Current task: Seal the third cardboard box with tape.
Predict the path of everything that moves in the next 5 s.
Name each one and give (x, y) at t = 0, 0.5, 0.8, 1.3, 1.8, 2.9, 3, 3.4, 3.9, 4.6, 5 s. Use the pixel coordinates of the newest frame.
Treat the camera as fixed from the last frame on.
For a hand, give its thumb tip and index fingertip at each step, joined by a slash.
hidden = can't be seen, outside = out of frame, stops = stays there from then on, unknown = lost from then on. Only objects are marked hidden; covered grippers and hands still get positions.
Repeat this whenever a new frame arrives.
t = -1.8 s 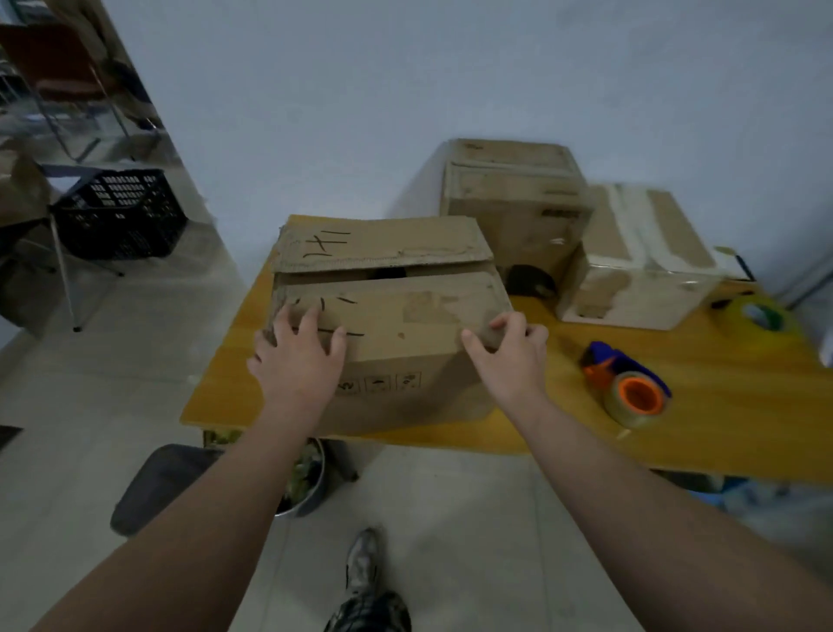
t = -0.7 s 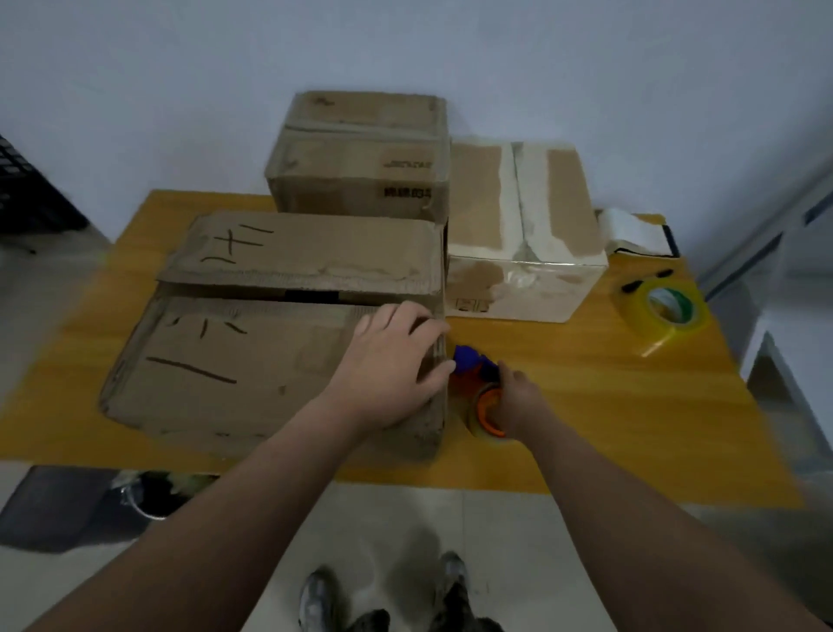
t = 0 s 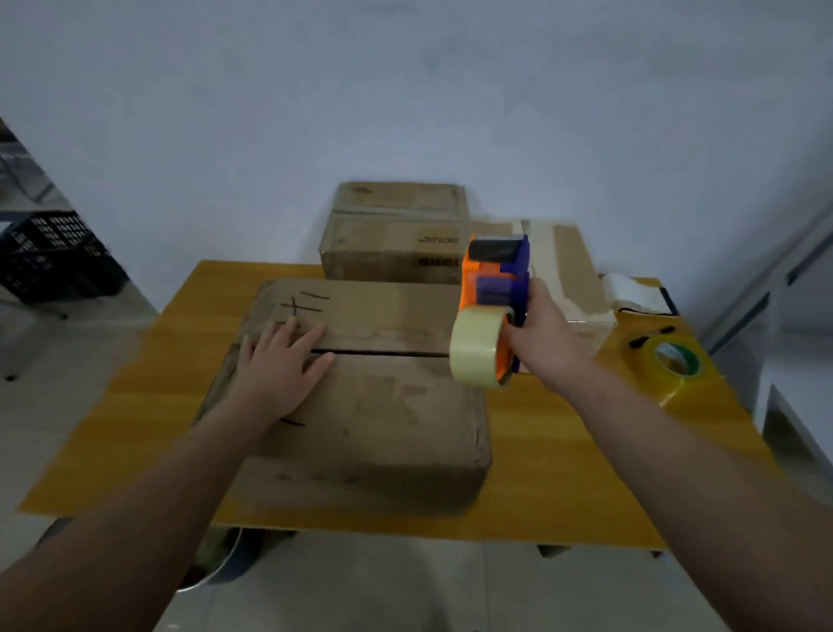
large cardboard box with black marker writing: (354, 384) (377, 400) (375, 406) (375, 406) (375, 406) (375, 406) (375, 406) (375, 398) stops
blue and orange tape dispenser: (491, 310) (380, 319) (355, 334) (349, 339) (374, 332) (337, 347) (339, 346) (343, 346) (478, 336) stops
left hand: (329, 352)/(320, 323) (302, 360)/(288, 334) (282, 276)/(326, 347) (282, 306)/(278, 323) (232, 323)/(228, 346) (257, 354)/(222, 341) (250, 349)/(220, 333) (298, 380)/(284, 324) (297, 379)/(282, 328) (411, 391)/(384, 330) (464, 376)/(419, 315)
right hand: (489, 317)/(499, 285) (397, 327)/(395, 286) (388, 329)/(374, 298) (342, 358)/(318, 268) (363, 339)/(348, 277) (323, 351)/(301, 301) (323, 352)/(301, 301) (324, 364)/(306, 304) (464, 350)/(445, 296) (463, 355)/(445, 299) (473, 353)/(443, 298)

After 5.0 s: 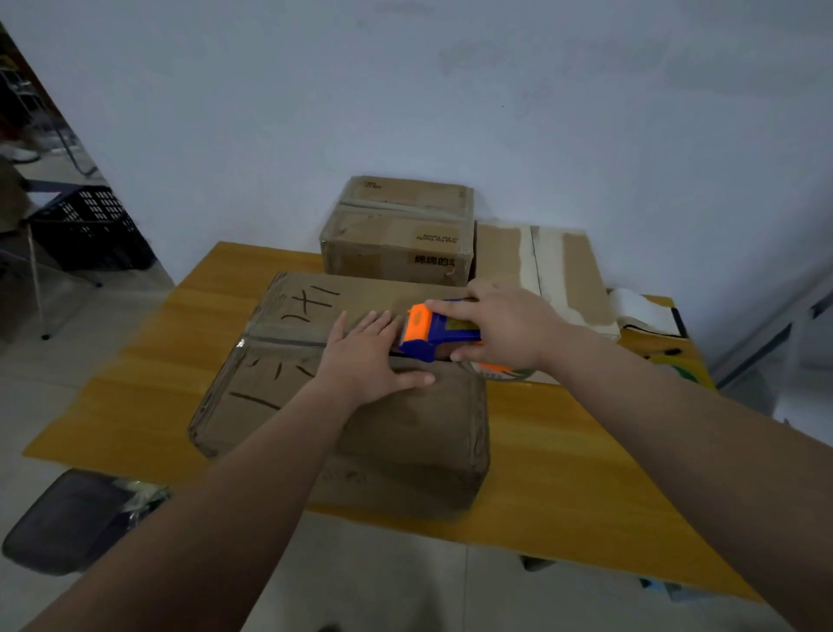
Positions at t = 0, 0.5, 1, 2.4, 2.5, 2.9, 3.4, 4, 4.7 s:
blue and orange tape dispenser: (452, 337) (575, 352) (585, 351) (581, 411) (610, 451) (592, 424) (540, 449) (473, 465) (473, 465)
left hand: (435, 373)/(403, 309) (434, 370)/(394, 307) (494, 368)/(468, 317) (490, 363)/(465, 319) (490, 363)/(462, 319) (496, 364)/(465, 321) (492, 362)/(460, 321) (488, 380)/(440, 323) (402, 386)/(393, 338)
right hand: (446, 350)/(422, 293) (547, 366)/(526, 308) (551, 365)/(529, 308) (550, 409)/(544, 384) (567, 441)/(569, 418) (563, 400)/(549, 393) (526, 432)/(539, 432) (515, 355)/(544, 330) (405, 377)/(421, 333)

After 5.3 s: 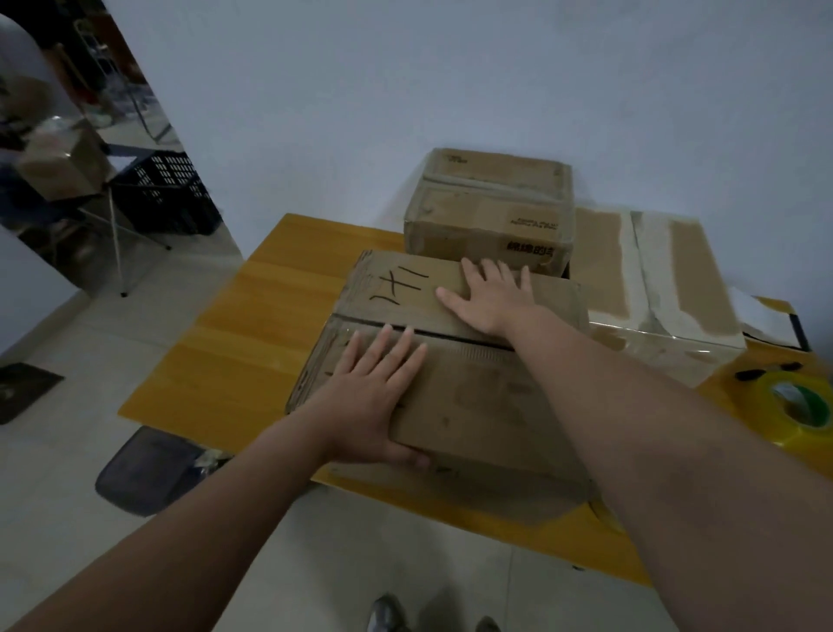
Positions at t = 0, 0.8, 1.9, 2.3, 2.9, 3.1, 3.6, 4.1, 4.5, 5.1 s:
large cardboard box with black marker writing: (445, 375) (453, 372) (394, 372) (375, 375) (410, 410) (427, 395) (463, 369) (456, 381) stops
blue and orange tape dispenser: (600, 506) (600, 506) (600, 506) (600, 506) (600, 506) (640, 493) (684, 493) (636, 545) (453, 574) (410, 565)
left hand: (428, 462)/(425, 341) (377, 339)/(360, 300) (446, 349)/(424, 304) (502, 442)/(494, 366) (542, 523)/(505, 425) (535, 521)/(514, 434) (561, 447)/(541, 400) (543, 360)/(536, 424) (416, 381)/(414, 395) (296, 395)/(279, 423)
right hand: (437, 285)/(465, 254) (503, 314)/(518, 279) (522, 364)/(559, 352) (528, 340)/(547, 313) (607, 433)/(593, 403) (631, 482)/(650, 432) (659, 481)/(677, 458) (618, 439)/(631, 368) (496, 462)/(484, 358) (459, 488)/(440, 400)

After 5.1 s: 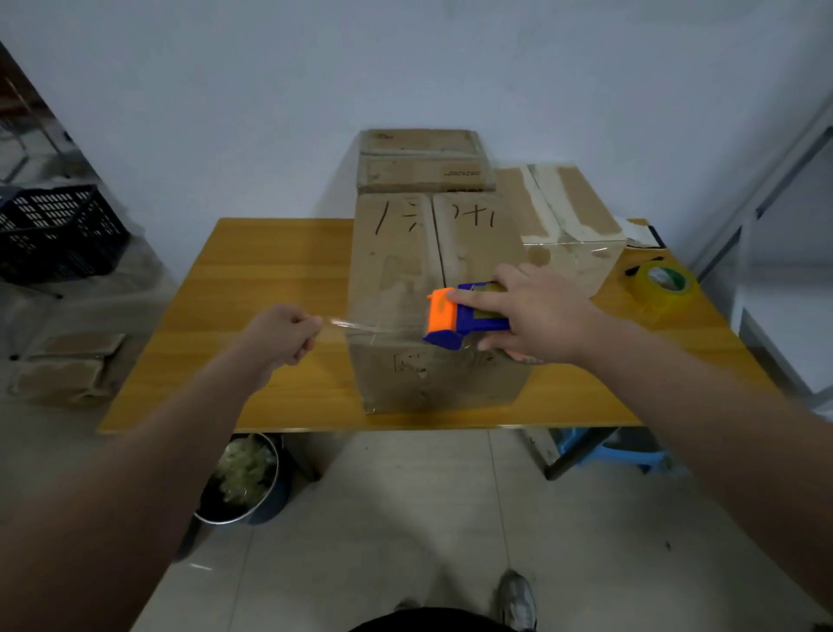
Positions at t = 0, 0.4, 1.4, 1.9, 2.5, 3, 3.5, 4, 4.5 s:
blue and orange tape dispenser: (479, 319) (456, 320) (445, 323) (446, 323) (447, 322) (444, 320) (486, 312) (581, 313) (578, 313)
left hand: (321, 319)/(315, 340) (322, 318)/(291, 342) (332, 342)/(322, 341) (348, 360)/(332, 330) (353, 355)/(370, 318) (358, 345)/(375, 321) (381, 339)/(381, 302) stops
right hand: (473, 338)/(445, 279) (449, 330)/(418, 277) (443, 334)/(412, 288) (442, 334)/(414, 289) (441, 334)/(411, 287) (440, 332)/(410, 286) (484, 340)/(451, 282) (565, 332)/(533, 281) (560, 331)/(527, 284)

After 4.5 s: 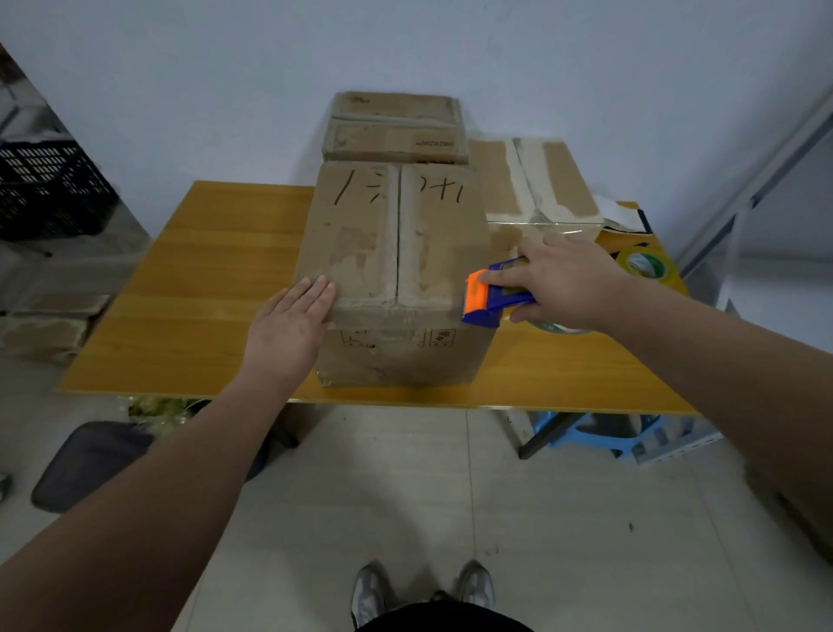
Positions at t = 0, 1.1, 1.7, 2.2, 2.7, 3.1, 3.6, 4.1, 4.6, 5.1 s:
large cardboard box with black marker writing: (397, 270) (422, 266) (436, 266) (434, 263) (439, 254) (432, 251) (425, 256) (418, 260) (411, 261) (410, 261)
blue and orange tape dispenser: (514, 297) (628, 297) (609, 312) (596, 352) (556, 336) (529, 356) (533, 364) stops
left hand: (327, 316)/(326, 280) (466, 310)/(458, 268) (509, 310)/(514, 269) (511, 308)/(510, 269) (520, 309)/(507, 272) (504, 316)/(495, 286) (511, 319)/(503, 278) (478, 319)/(478, 271) (478, 318)/(481, 269) (472, 326)/(484, 273)
right hand: (501, 314)/(473, 264) (597, 316)/(568, 260) (578, 331)/(549, 287) (569, 357)/(559, 338) (537, 339)/(542, 330) (518, 353)/(521, 348) (511, 300)/(511, 301) (501, 310)/(506, 308) (493, 324)/(507, 313) (490, 320)/(499, 299)

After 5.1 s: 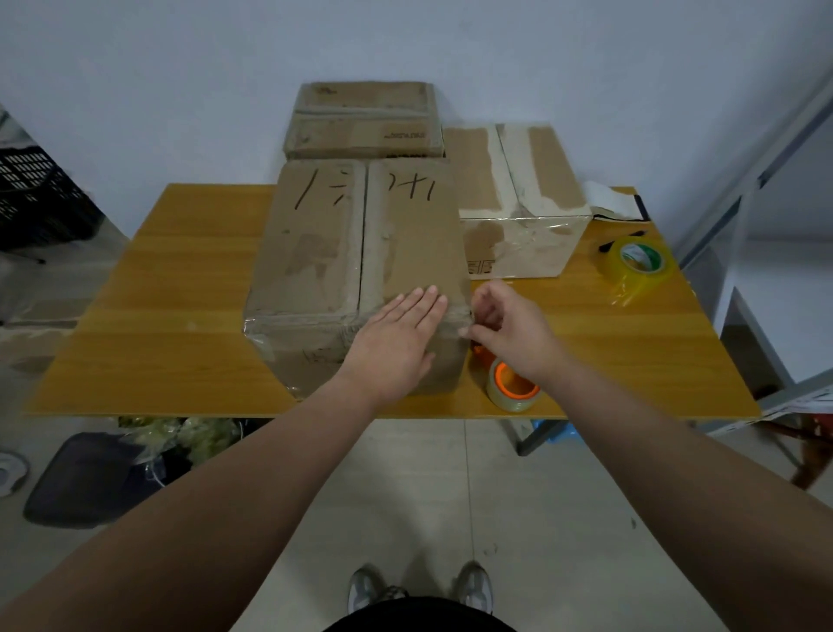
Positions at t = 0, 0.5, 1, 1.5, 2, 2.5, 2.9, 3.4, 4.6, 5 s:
large cardboard box with black marker writing: (362, 274) (360, 277) (354, 282) (334, 285) (342, 273) (343, 272) (352, 272) (355, 269) (353, 272) (349, 281)
left hand: (438, 339)/(448, 281) (435, 345)/(442, 283) (344, 363)/(354, 303) (241, 342)/(263, 310) (282, 334)/(296, 300) (290, 355)/(286, 294) (403, 317)/(412, 266) (409, 327)/(409, 269) (280, 335)/(285, 300) (246, 315)/(283, 285)
right hand: (458, 332)/(467, 309) (464, 347)/(452, 309) (460, 367)/(454, 303) (402, 345)/(427, 286) (299, 304)/(325, 272) (316, 346)/(323, 293) (420, 298)/(430, 262) (432, 305)/(442, 271) (472, 296)/(477, 270) (420, 300)/(478, 339)

